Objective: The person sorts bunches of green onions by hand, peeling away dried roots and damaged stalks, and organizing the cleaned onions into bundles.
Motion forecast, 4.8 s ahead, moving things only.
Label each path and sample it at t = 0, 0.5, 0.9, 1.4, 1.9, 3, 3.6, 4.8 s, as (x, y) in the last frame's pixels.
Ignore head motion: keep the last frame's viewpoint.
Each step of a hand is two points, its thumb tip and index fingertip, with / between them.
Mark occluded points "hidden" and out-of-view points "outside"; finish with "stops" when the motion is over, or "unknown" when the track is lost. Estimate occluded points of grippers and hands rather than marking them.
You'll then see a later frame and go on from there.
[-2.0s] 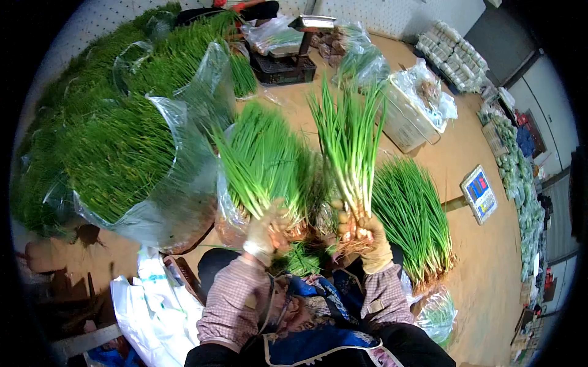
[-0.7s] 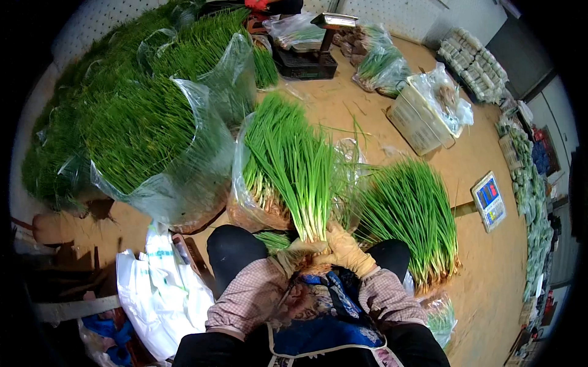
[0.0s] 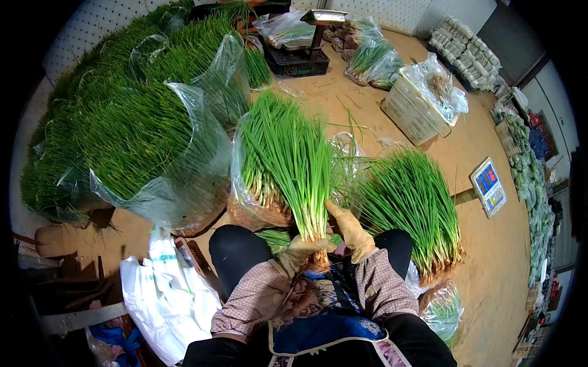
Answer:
bunch of green onions: (306, 183) (305, 186) (301, 187) (301, 188) (315, 185) (308, 187) (309, 190) (320, 188)
left hand: (321, 239)/(327, 234) (320, 243)/(324, 242) (318, 242)/(324, 240) (317, 241)/(323, 240) (326, 251)/(324, 242) (323, 249)/(320, 241) (314, 242)/(317, 240) (325, 263)/(324, 260)
right hand: (328, 203)/(319, 211) (322, 177)/(323, 181) (324, 194)/(323, 196) (368, 182)/(356, 187) (324, 161)/(334, 163) (325, 183)/(321, 182) (354, 150)/(354, 149) (391, 130)/(389, 126)

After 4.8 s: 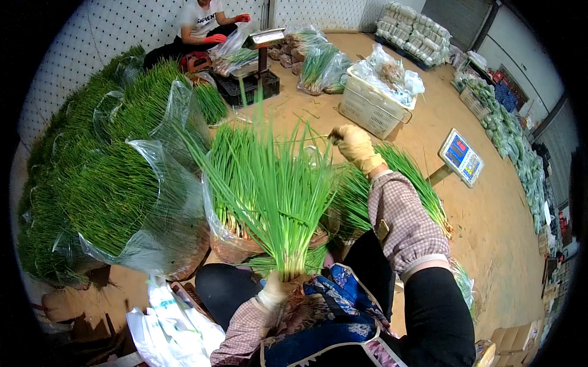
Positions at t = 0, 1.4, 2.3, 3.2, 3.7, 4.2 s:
bunch of green onions: (283, 209) (282, 209) (266, 219) (253, 215) (254, 213) (250, 212)
left hand: (306, 278)/(304, 275) (294, 286)/(303, 280) (270, 251)/(285, 248) (268, 249)/(286, 245) (263, 248)/(284, 240) (271, 247)/(281, 240)
right hand: (338, 135)/(336, 132) (381, 94)/(376, 96) (291, 254)/(287, 242) (280, 269)/(279, 249) (286, 247)/(282, 225) (283, 257)/(277, 241)

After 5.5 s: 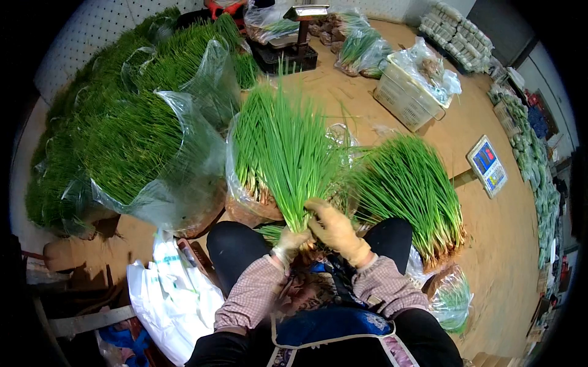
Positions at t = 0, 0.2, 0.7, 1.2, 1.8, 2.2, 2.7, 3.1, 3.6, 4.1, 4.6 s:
bunch of green onions: (296, 170) (292, 166) (310, 163) (317, 162) (322, 168) (324, 169) (327, 171) (328, 173) (327, 172) (347, 178) (355, 181)
left hand: (312, 229)/(311, 224) (311, 230)/(310, 224) (316, 233)/(311, 220) (316, 232)/(316, 216) (322, 237)/(320, 221) (318, 237)/(318, 225) (309, 232)/(318, 227) (318, 242)/(316, 227) (315, 238)/(317, 229) (317, 236)/(319, 227) (322, 243)/(323, 229)
right hand: (313, 218)/(311, 205) (306, 217)/(306, 209) (323, 126)/(323, 102) (342, 121)/(338, 96) (337, 125)/(333, 106) (342, 123)/(336, 111) (338, 129)/(336, 113) (338, 124)/(341, 113) (348, 124)/(349, 116) (397, 86)/(400, 80) (399, 117)/(398, 104)

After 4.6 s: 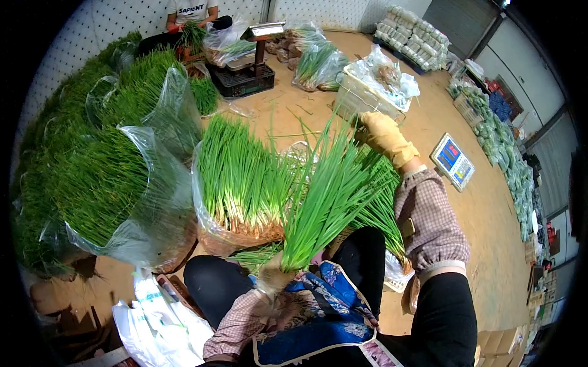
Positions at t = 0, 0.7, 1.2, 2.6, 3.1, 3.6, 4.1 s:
right hand: (358, 133)/(357, 120) (368, 156)/(364, 114) (357, 154)/(378, 116) (364, 143)/(369, 139) (380, 135)/(375, 126) (383, 118)/(379, 100) (376, 111)/(376, 104)

